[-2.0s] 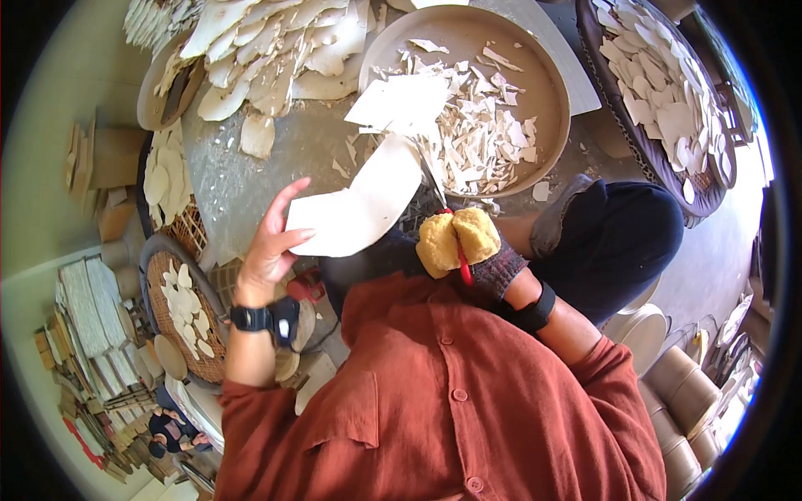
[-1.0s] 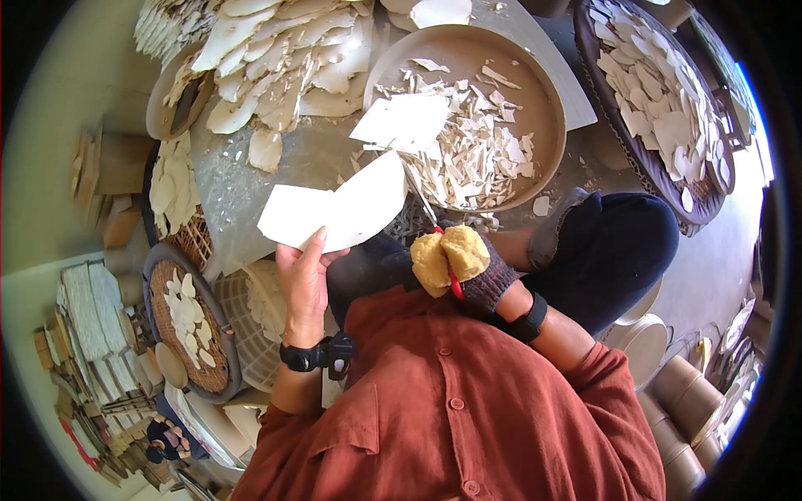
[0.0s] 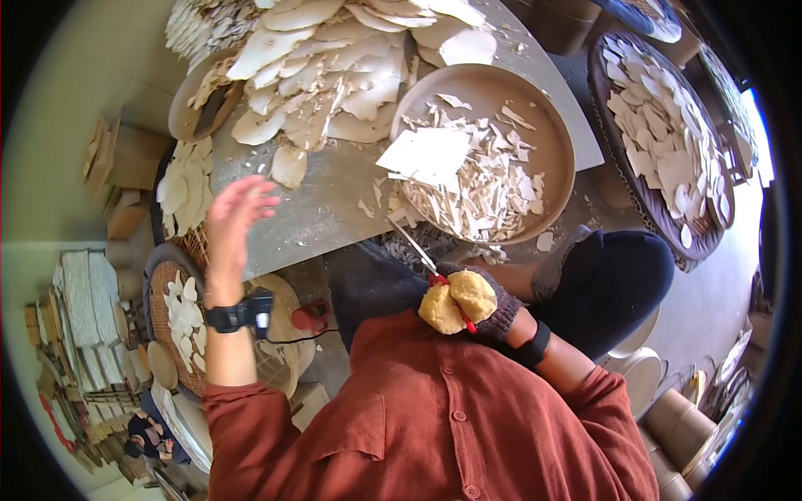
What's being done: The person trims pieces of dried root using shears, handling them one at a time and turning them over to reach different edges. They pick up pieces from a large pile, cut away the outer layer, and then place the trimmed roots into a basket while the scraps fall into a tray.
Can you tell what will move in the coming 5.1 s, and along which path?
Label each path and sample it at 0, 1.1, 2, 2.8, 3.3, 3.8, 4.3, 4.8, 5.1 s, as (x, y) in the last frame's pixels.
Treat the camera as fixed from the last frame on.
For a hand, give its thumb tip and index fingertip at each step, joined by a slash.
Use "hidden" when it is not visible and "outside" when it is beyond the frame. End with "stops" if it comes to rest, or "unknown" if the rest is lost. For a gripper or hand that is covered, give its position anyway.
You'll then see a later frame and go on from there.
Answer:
shears with yellow padded red handles: (440, 281) (446, 289) (464, 259) (458, 259) (453, 253) (452, 248) (451, 252) (438, 259) (433, 265)
broad angular white root slice: (426, 154) (375, 192) (401, 212) (412, 197) (420, 200) (419, 209) (387, 208) (383, 217) (374, 211)
left hand: (255, 190)/(262, 178) (338, 204)/(325, 185) (392, 240)/(384, 207) (399, 205)/(384, 182) (407, 209)/(392, 184) (412, 218)/(400, 189) (366, 211)/(358, 191) (368, 210)/(344, 190) (368, 206)/(348, 183)
right hand: (442, 311)/(437, 295) (443, 317)/(436, 298) (458, 278)/(444, 273) (448, 285)/(442, 280) (440, 279)/(437, 270) (442, 268)/(435, 263) (442, 279)/(439, 268) (430, 284)/(422, 277) (424, 292)/(419, 284)

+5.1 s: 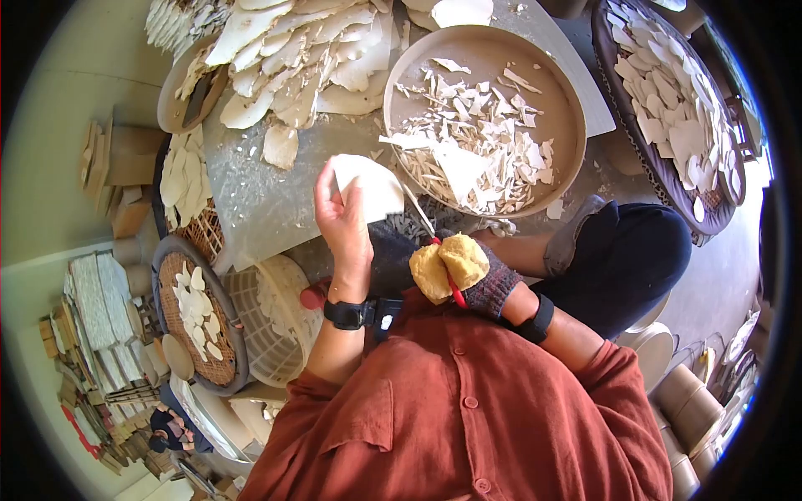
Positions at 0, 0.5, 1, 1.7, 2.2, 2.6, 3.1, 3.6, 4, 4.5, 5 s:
shears with yellow padded red handles: (437, 242) (438, 234) (448, 235) (474, 325) (466, 282) (437, 238) (435, 245) (464, 234) (459, 239) (437, 247) (417, 261)
broad angular white root slice: (370, 188) (390, 197) (400, 207) hidden hidden hidden hidden hidden hidden hidden hidden
small triangular white root piece: (461, 169) (461, 169) (461, 169) (466, 172) (413, 161) (375, 208) (381, 198) (418, 193) (382, 180) (280, 264) hidden
left hand: (362, 183)/(340, 160) (382, 189)/(369, 161) (394, 197)/(387, 160) (483, 191)/(500, 148) (415, 163)/(416, 149) (367, 211)/(359, 188) (371, 203)/(364, 178) (415, 194)/(412, 168) (365, 190)/(359, 173) (263, 271)/(263, 256) (278, 154)/(268, 142)
right hand: (429, 272)/(423, 263) (429, 267)/(421, 255) (443, 266)/(440, 255) (466, 336)/(463, 312) (477, 307)/(457, 278) (435, 251)/(415, 248) (430, 270)/(423, 269) (454, 263)/(448, 254) (450, 267)/(445, 261) (434, 274)/(429, 268) (420, 292)/(413, 273)

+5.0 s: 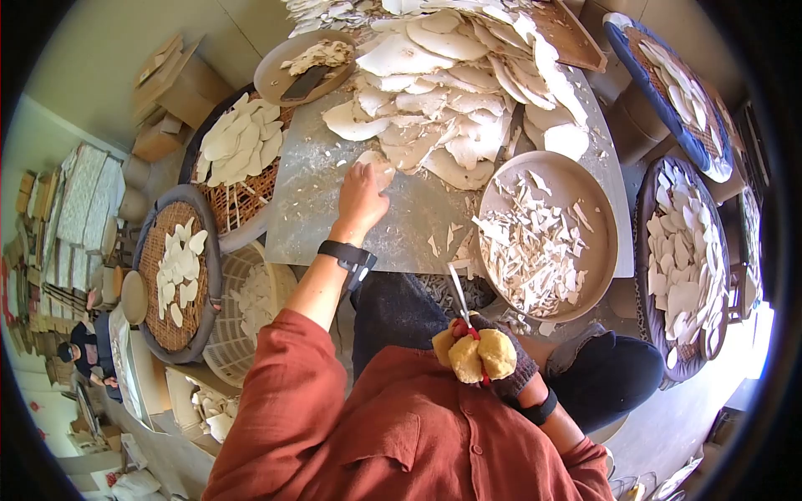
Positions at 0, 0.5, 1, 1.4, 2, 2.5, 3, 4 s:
small brown-stained root slice: (375, 168) (346, 203) (206, 390) hidden hidden hidden hidden hidden
large root slice with brown spot: (399, 56) (399, 56) (399, 56) (399, 56) (399, 57) (397, 83) (388, 50) (385, 54)
left hand: (375, 181)/(371, 166) (330, 208)/(328, 199) (210, 391)/(205, 389) (240, 274)/(240, 264) (395, 64)/(400, 71) (399, 94)/(404, 100) (399, 62)/(390, 45) (389, 132)/(423, 120)
right hand: (461, 354)/(459, 337) (460, 355)/(458, 332) (469, 343)/(463, 327) (463, 354)/(459, 339) (473, 338)/(467, 333) (471, 346)/(472, 334) (470, 342)/(469, 331) (471, 344)/(474, 326)

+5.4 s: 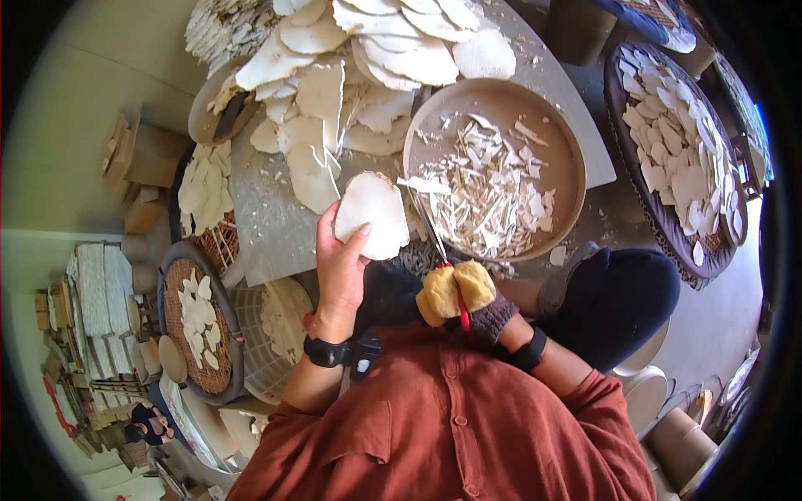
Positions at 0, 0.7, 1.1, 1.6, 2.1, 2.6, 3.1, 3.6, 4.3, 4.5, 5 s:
shears with yellow padded red handles: (447, 267) (431, 273) (429, 273) (431, 275) (437, 267) (431, 276) (436, 275) (438, 275) (434, 277) (436, 282) (440, 275)
oval white root slice: (372, 215) (381, 240) (381, 248) (381, 254) (382, 242) (368, 229) (379, 238) (383, 245) (373, 234) (372, 233) (392, 248)
left hand: (369, 226)/(348, 200) (383, 247)/(359, 217) (381, 255)/(363, 221) (386, 260)/(375, 225) (380, 250)/(355, 209) (364, 235)/(344, 210) (376, 244)/(360, 216) (382, 250)/(373, 218) (376, 238)/(359, 213) (375, 237)/(359, 209) (391, 254)/(375, 221)
right hand: (443, 290)/(433, 286) (419, 298)/(411, 293) (418, 297)/(412, 292) (423, 295)/(418, 293) (426, 294)/(422, 288) (422, 302)/(418, 293) (429, 292)/(423, 293) (431, 293)/(424, 293) (426, 308)/(424, 297) (427, 312)/(423, 299) (431, 295)/(422, 288)

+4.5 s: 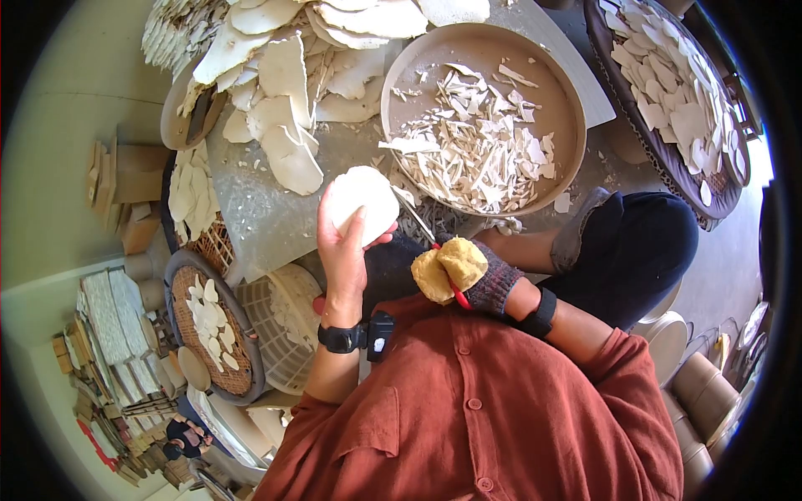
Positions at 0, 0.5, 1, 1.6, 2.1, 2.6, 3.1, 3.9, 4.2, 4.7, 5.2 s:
shears with yellow padded red handles: (437, 248) (441, 240) (441, 236) (443, 242) (441, 245) (448, 235) (459, 228) (452, 240) (452, 240) (445, 246) (446, 246)
oval white root slice: (361, 205) (384, 219) (384, 219) (364, 209) (350, 211) (335, 200) (349, 235) hidden hidden hidden hidden
left hand: (362, 210)/(341, 182) (383, 225)/(360, 193) (381, 225)/(365, 184) (356, 215)/(337, 193) (339, 217)/(329, 197) (339, 233)/(331, 203) (332, 241)/(328, 216) (281, 167)/(263, 144) (272, 158)/(267, 148) (283, 170)/(273, 148) (286, 176)/(286, 162)
right hand: (433, 282)/(426, 268) (434, 263)/(423, 257) (437, 270)/(430, 257) (437, 273)/(429, 262) (444, 276)/(439, 266) (470, 240)/(450, 238) (468, 265)/(459, 251) (458, 262)/(447, 256) (452, 267)/(444, 257) (447, 279)/(445, 268) (446, 276)/(443, 265)

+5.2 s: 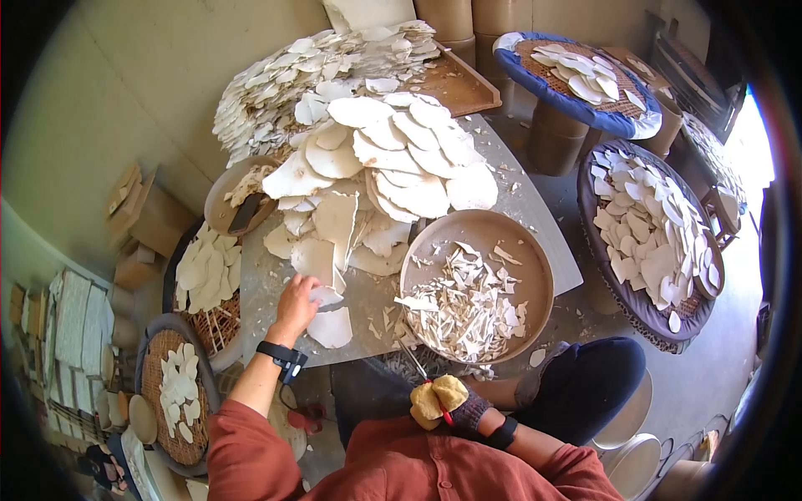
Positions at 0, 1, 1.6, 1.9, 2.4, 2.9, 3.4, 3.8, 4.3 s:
shears with yellow padded red handles: (430, 382) (444, 366) (443, 373) (443, 371) (442, 372) (437, 376) (443, 371) (442, 370) (438, 376)
small rounded white root slice: (323, 296) (412, 349) (405, 340) (406, 339) (409, 345) (403, 332) (413, 343) (409, 340) (400, 343)
left hand: (314, 300)/(318, 289) (411, 349)/(402, 324) (404, 337)/(410, 322) (406, 335)/(407, 322) (408, 340)/(411, 327) (404, 333)/(397, 317) (414, 346)/(411, 326) (404, 341)/(402, 322) (398, 343)/(402, 328)
right hand: (426, 404)/(425, 396) (433, 387)/(433, 377) (433, 395)/(430, 390) (432, 391)/(430, 385) (430, 391)/(426, 385) (427, 398)/(423, 389) (429, 393)/(427, 381) (432, 392)/(431, 384) (427, 399)/(424, 390)

